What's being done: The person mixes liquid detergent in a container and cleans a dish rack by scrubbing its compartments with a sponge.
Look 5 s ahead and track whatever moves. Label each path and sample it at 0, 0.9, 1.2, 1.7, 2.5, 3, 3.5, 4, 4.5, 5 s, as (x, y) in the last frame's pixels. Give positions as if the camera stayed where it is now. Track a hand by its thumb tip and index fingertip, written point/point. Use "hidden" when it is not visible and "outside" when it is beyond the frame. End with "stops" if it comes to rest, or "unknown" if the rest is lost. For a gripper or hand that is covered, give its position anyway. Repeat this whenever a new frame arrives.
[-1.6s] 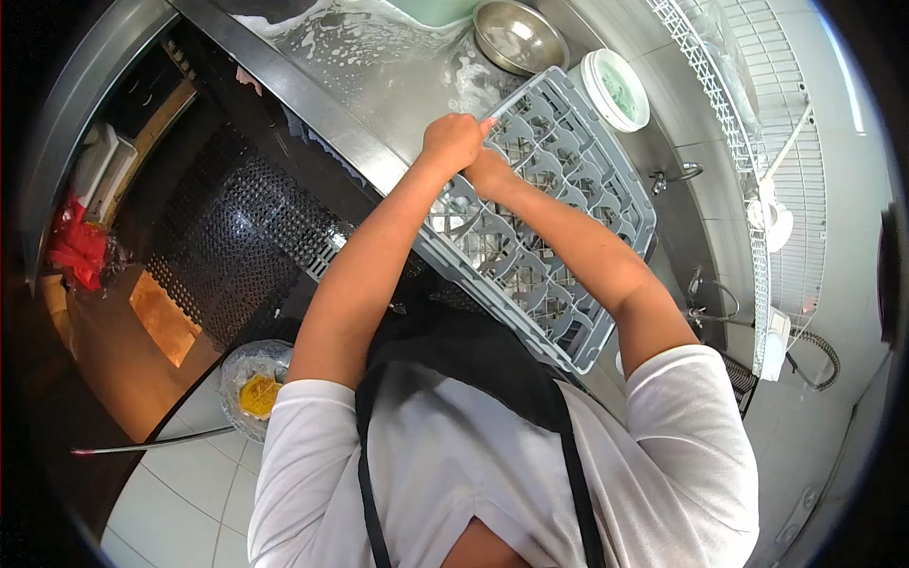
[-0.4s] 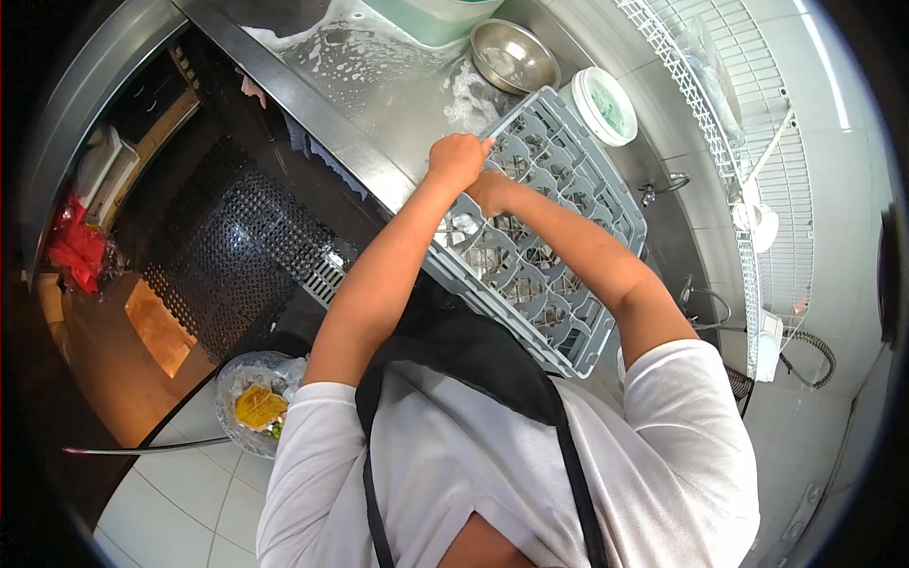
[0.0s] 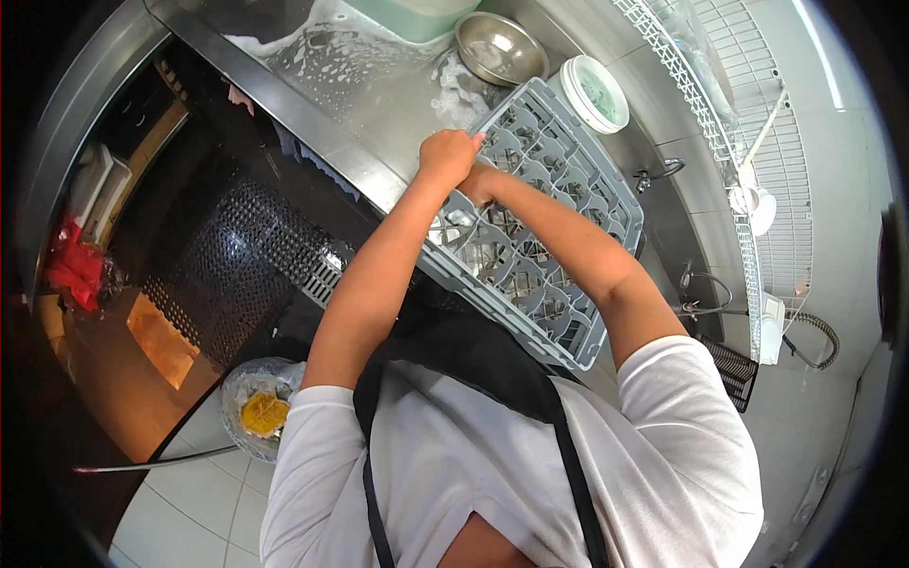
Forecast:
gray compartment dish rack: (531, 224) (523, 221) (531, 220) (539, 211) (548, 214) stops
soapy green and white sponge: hidden (466, 214) (470, 198) (463, 186) hidden hidden (490, 179) (592, 210) (590, 222) (583, 233)
right hand: (474, 199)/(456, 189) (483, 211)/(479, 207) (486, 197)/(470, 189) (476, 206)/(465, 198) (466, 195)/(462, 192) (466, 193)/(463, 187) (504, 195)/(498, 179) (600, 216)/(594, 210) (598, 230)/(594, 225) (586, 242)/(587, 236)

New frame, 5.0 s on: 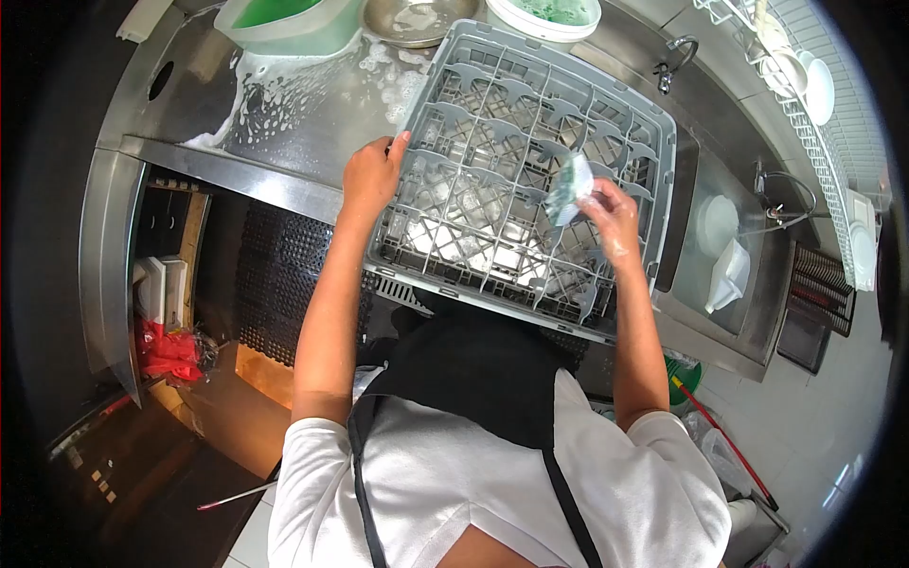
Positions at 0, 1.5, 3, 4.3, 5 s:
gray compartment dish rack: (524, 177) (487, 193) (482, 193) (485, 184) (520, 175)
soapy green and white sponge: (570, 189) (441, 180) (466, 207) (460, 187) hidden
right hand: (577, 200)/(578, 190) (471, 203)/(471, 196) (482, 213)/(476, 208) (468, 209)/(475, 194) (464, 207)/(469, 203)

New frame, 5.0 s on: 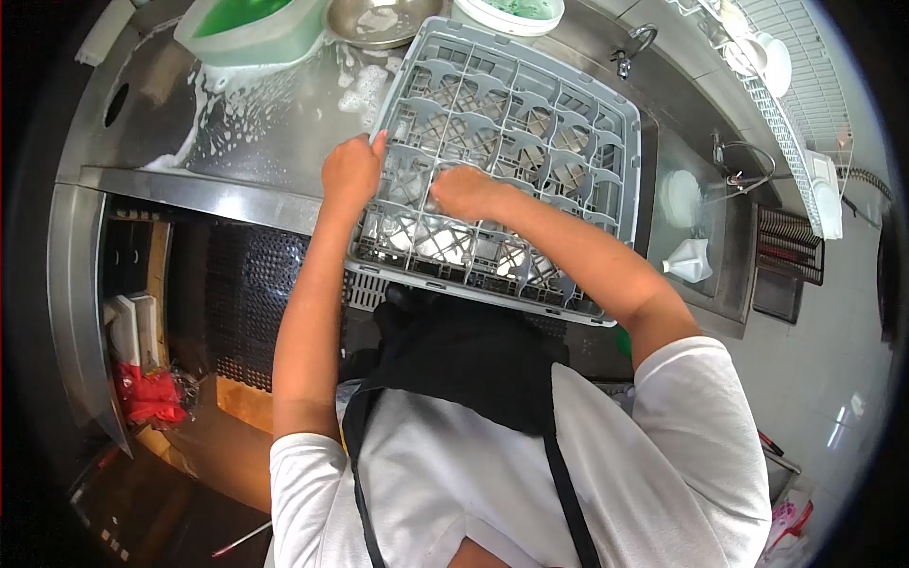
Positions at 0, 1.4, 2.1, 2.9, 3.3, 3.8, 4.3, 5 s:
gray compartment dish rack: (501, 168) (473, 199) (471, 196) (475, 199) (477, 196) (471, 192) (486, 178) (513, 173)
soapy green and white sponge: hidden hidden hidden (469, 231) (462, 231) (459, 216) (456, 199) (451, 212)
right hand: (447, 204)/(450, 200) (468, 201)/(459, 201) (460, 191)/(464, 188) (461, 197)/(462, 194) (461, 205)/(463, 199) (459, 187)/(462, 185) (484, 217)/(479, 210) (458, 197)/(458, 194)

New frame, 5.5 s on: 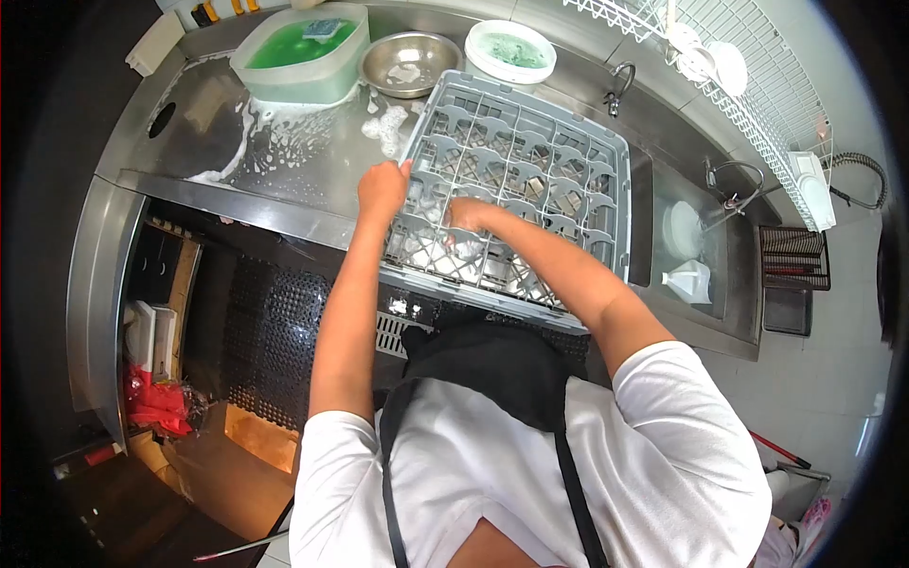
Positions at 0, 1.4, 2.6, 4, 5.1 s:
gray compartment dish rack: (514, 196) (485, 201) (488, 204) (538, 166) (518, 197)
soapy green and white sponge: (463, 241) (511, 45) (492, 221) hidden hidden
left hand: (410, 161)/(395, 178) (388, 166)/(371, 184) (395, 174)/(381, 192) (422, 244)/(417, 242) (359, 313)/(350, 308)
right hand: (451, 247)/(451, 226) (506, 47)/(518, 42) (496, 241)/(496, 222) (546, 207)/(547, 213) (513, 224)/(514, 223)

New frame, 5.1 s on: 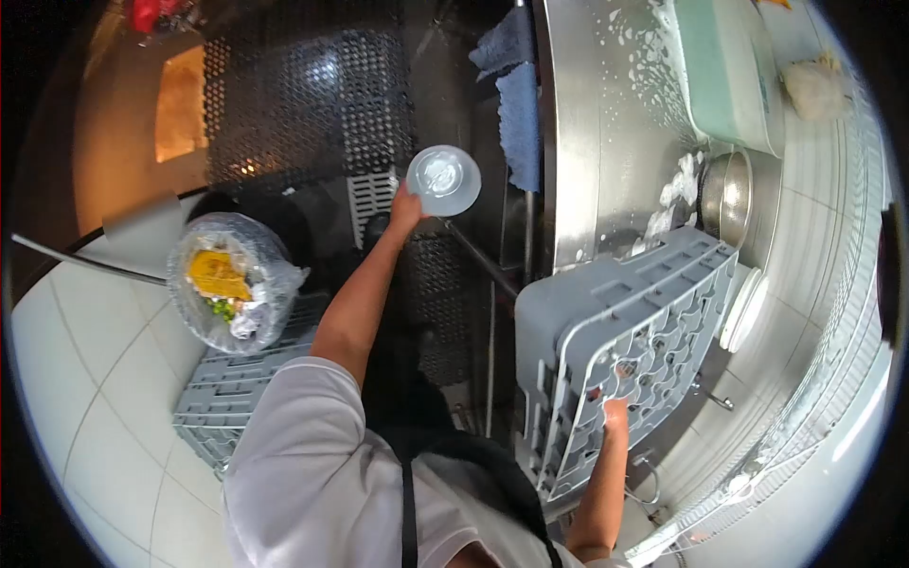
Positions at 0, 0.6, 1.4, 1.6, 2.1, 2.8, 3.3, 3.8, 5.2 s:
gray compartment dish rack: (625, 362) (639, 455) stops
translucent round plastic container: (443, 180) (468, 450) (600, 533) (592, 528) (594, 518) (571, 496) (566, 491) (554, 530) (550, 531)
jug of green detergent: hidden hidden (379, 468) (379, 468) (379, 468) (379, 468) (378, 470) (421, 486) (518, 561)
small white jug cap: hidden hidden hidden hidden hidden hidden hidden (416, 500) outside
left hand: (417, 195)/(416, 175) (338, 459)/(315, 369) (603, 526)/(621, 507) (596, 521)/(610, 504) (600, 516)/(614, 504) (575, 482)/(585, 488) (577, 486)/(583, 477) (561, 524)/(567, 514) outside
right hand: (605, 375)/(603, 370) (611, 500)/(622, 490) (444, 502)/(444, 498) (415, 486)/(415, 482) (392, 478)/(387, 471) (382, 479)/(378, 473) (382, 477)/(378, 471) (419, 497)/(418, 492) (536, 563)/(528, 561)

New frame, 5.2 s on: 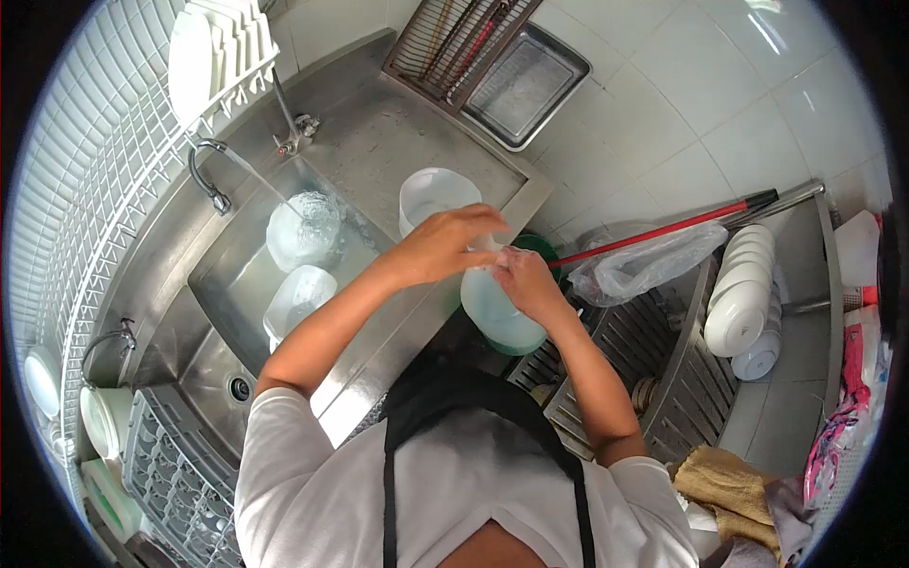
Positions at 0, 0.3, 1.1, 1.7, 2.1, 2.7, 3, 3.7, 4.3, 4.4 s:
jug of green detergent: (501, 305) (507, 294) (546, 264) (557, 239) (550, 231) (561, 243) (562, 242) (524, 274) (546, 335) (543, 339)
small white jug cap: (486, 244) (448, 240) (374, 234) (354, 284) (352, 278) (357, 270) (366, 259) (494, 212) (560, 302) (568, 312)
left hand: (499, 257)/(499, 234) (473, 234)/(473, 221) (377, 231)/(377, 233) (357, 280)/(357, 282) (357, 277)/(356, 277) (361, 271)/(361, 268) (371, 263)/(366, 252) (505, 219)/(496, 211) (563, 305)/(544, 299) (564, 317)/(563, 307)
right hand: (485, 264)/(501, 262) (475, 259)/(492, 254) (477, 230)/(500, 217) (471, 216)/(493, 201) (466, 218)/(481, 202) (480, 230)/(491, 213) (476, 231)/(486, 213) (502, 232)/(520, 233) (542, 320)/(553, 314) (544, 325)/(553, 320)

